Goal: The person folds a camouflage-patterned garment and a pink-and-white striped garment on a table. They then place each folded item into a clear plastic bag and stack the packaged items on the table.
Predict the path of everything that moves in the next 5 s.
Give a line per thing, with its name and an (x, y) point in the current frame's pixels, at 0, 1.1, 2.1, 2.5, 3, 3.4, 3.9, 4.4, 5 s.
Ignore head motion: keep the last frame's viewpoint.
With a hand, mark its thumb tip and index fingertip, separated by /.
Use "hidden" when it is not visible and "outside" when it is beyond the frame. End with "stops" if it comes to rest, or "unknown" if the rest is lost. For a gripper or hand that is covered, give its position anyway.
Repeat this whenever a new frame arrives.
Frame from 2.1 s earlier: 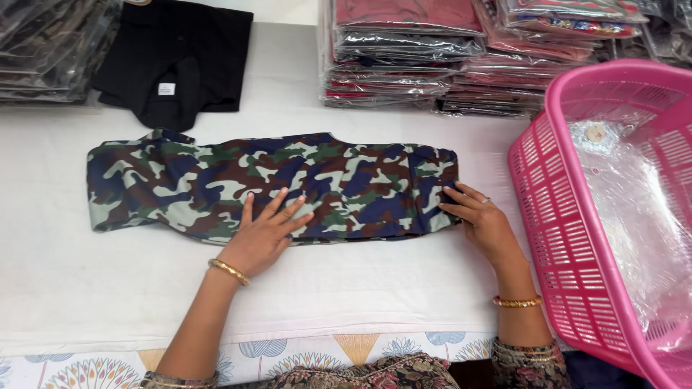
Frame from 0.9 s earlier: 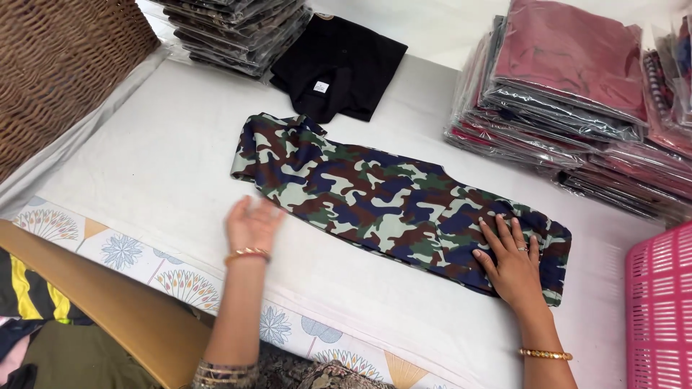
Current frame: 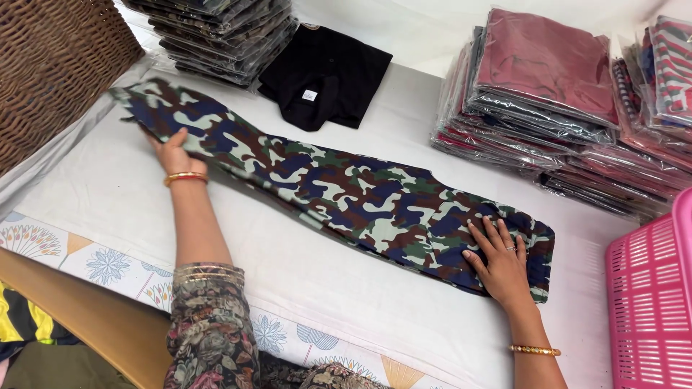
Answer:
camouflage pants: (346, 197) (347, 203) (354, 200) (347, 199) (344, 202) (332, 193) (331, 192) (335, 194) (341, 200)
left hand: (186, 131)/(157, 124) (151, 151)/(140, 151) (153, 141)/(152, 137) (150, 138)/(145, 135) (189, 122)/(158, 96) (384, 235)/(400, 211) (416, 171)/(416, 169) (418, 230)/(436, 202) (221, 142)/(208, 119)

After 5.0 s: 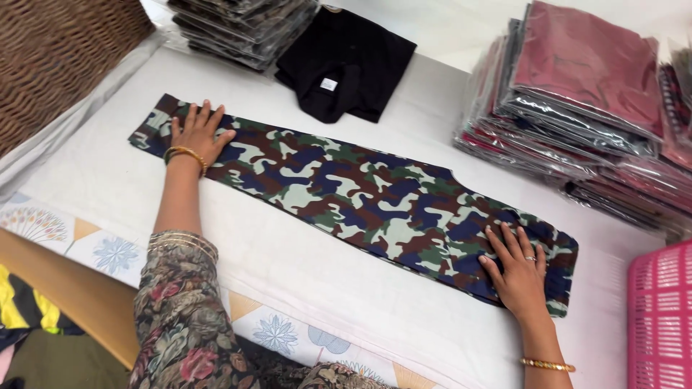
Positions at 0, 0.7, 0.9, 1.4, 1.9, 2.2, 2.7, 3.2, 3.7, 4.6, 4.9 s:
camouflage pants: (357, 200) (343, 193) (363, 197) (413, 216) (414, 216) (431, 222) (427, 220) (416, 217) (430, 219) (469, 237) (483, 229)
left hand: (234, 131)/(222, 106) (165, 133)/(140, 132) (208, 122)/(197, 111) (388, 197)/(383, 186) (394, 211)/(394, 203) (428, 216)/(425, 208) (399, 177)/(397, 167) (323, 165)/(309, 145) (321, 171)/(309, 172) (458, 192)/(457, 170) (548, 265)/(542, 246)
right hand: (481, 259)/(488, 230) (478, 256)/(487, 228) (477, 255)/(485, 227) (475, 256)/(482, 227) (475, 255)/(483, 228) (471, 253)/(478, 229) (442, 225)/(473, 195) (405, 250)/(417, 214) (398, 250)/(405, 224) (512, 236)/(506, 224) (559, 249)/(543, 244)

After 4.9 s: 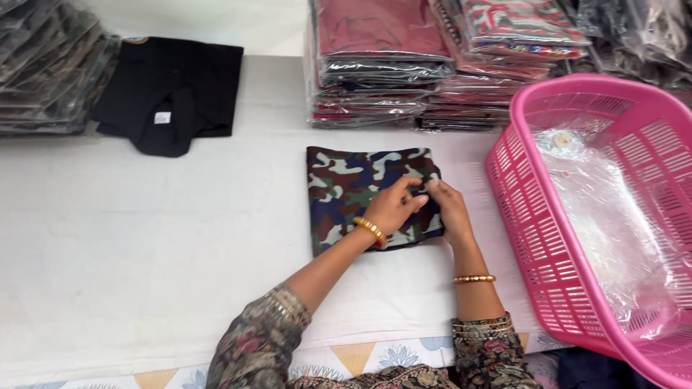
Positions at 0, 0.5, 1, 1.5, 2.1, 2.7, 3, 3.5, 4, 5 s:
camouflage pants: (368, 192) (388, 196) (385, 198) (380, 149) (343, 237) (345, 234) (340, 235) (345, 234) (343, 226) (325, 226)
left hand: (426, 200)/(418, 185) (390, 230)/(383, 195) (334, 178)/(311, 157) (307, 177)/(309, 149) (323, 212)/(329, 208) (334, 241)/(330, 202) (307, 234)/(301, 192) (329, 239)/(326, 204) (284, 228)/(262, 195) (269, 245)/(253, 232)
right hand: (432, 181)/(421, 181) (435, 190)/(451, 175) (432, 171)/(443, 162) (435, 156)/(440, 121) (380, 219)/(375, 191) (373, 223)/(374, 185) (390, 208)/(389, 178) (378, 220)/(377, 185) (375, 199)/(379, 175) (369, 203)/(370, 182)

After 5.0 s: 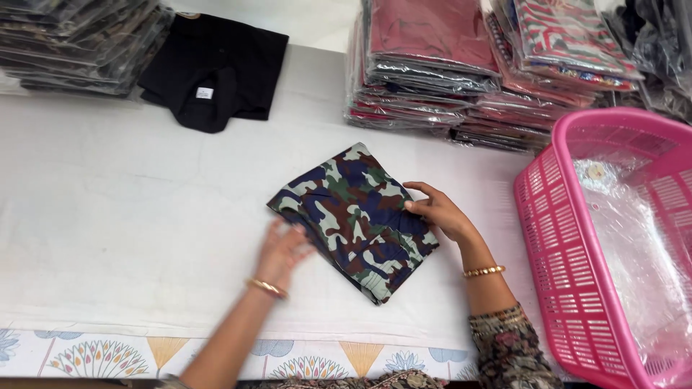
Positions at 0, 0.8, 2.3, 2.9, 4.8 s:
camouflage pants: (355, 221) (358, 203) (352, 205) (388, 222) (402, 214)
clear plastic bag with round sticker: (633, 249) (633, 249) (633, 249) (633, 249) (566, 102)
left hand: (301, 230)/(285, 216) (359, 226)/(344, 202) outside (351, 211)/(357, 208) (349, 208)/(348, 185)
right hand: (404, 206)/(405, 186) (357, 260)/(364, 202) (370, 233)/(360, 201) (407, 238)/(419, 195) (583, 177)/(566, 175)

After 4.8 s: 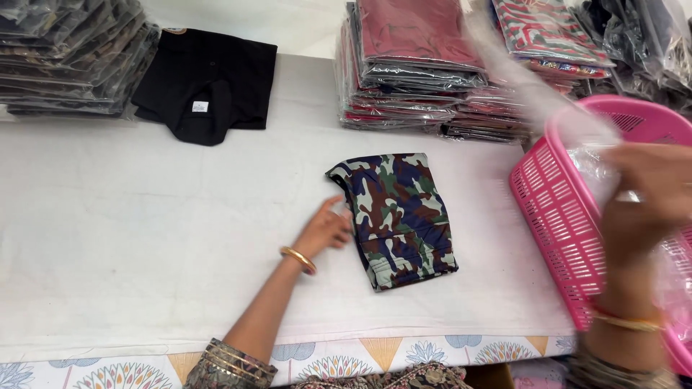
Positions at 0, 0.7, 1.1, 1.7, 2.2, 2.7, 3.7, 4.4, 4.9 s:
clear plastic bag with round sticker: (546, 103) (274, 219) (246, 221) (246, 221) (246, 221) (246, 221) (254, 217) (35, 284) (79, 288)
left hand: (346, 219)/(341, 196) (233, 213)/(214, 173) (186, 218)/(160, 171) (342, 182)/(315, 169) (343, 205)/(317, 185) (374, 248)/(340, 238) (329, 227)/(324, 188) (207, 223)/(190, 202) (356, 228)/(336, 201)
right hand: (567, 169)/(552, 168) (370, 192)/(364, 165) (413, 219)/(431, 181) (419, 219)/(430, 179) (423, 220)/(428, 182) (418, 220)/(420, 186) (406, 228)/(395, 197) (403, 227)/(400, 196) (453, 236)/(465, 195)

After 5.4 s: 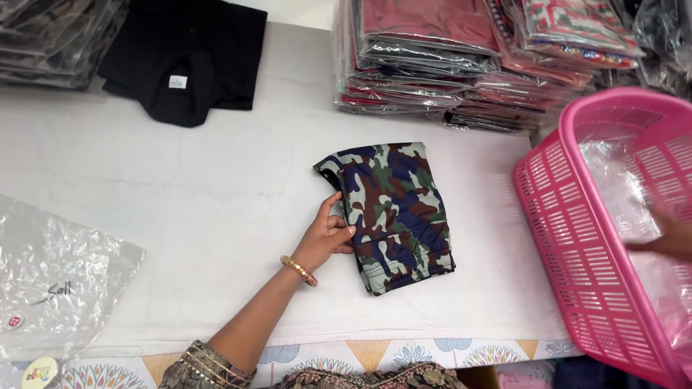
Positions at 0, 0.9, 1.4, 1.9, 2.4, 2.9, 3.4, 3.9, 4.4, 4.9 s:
camouflage pants: (395, 216) (390, 214) (391, 211) (386, 215) (386, 215) (386, 215) (386, 215) (382, 212) (385, 211) (396, 199)
plain clear plastic bag: (638, 221) (653, 193) (534, 207) (413, 221) (289, 236) (284, 207) (242, 157) (224, 154) stops
left hand: (352, 228)/(338, 193) (354, 228)/(342, 193) (358, 227)/(343, 192) (339, 214)/(332, 187) (150, 171)/(212, 152) (36, 190)/(45, 157) (82, 177)/(69, 153) (338, 234)/(319, 208) (369, 241)/(332, 215) (391, 231)/(392, 195)
right hand: (626, 238)/(638, 206) (651, 209)/(651, 199) unknown

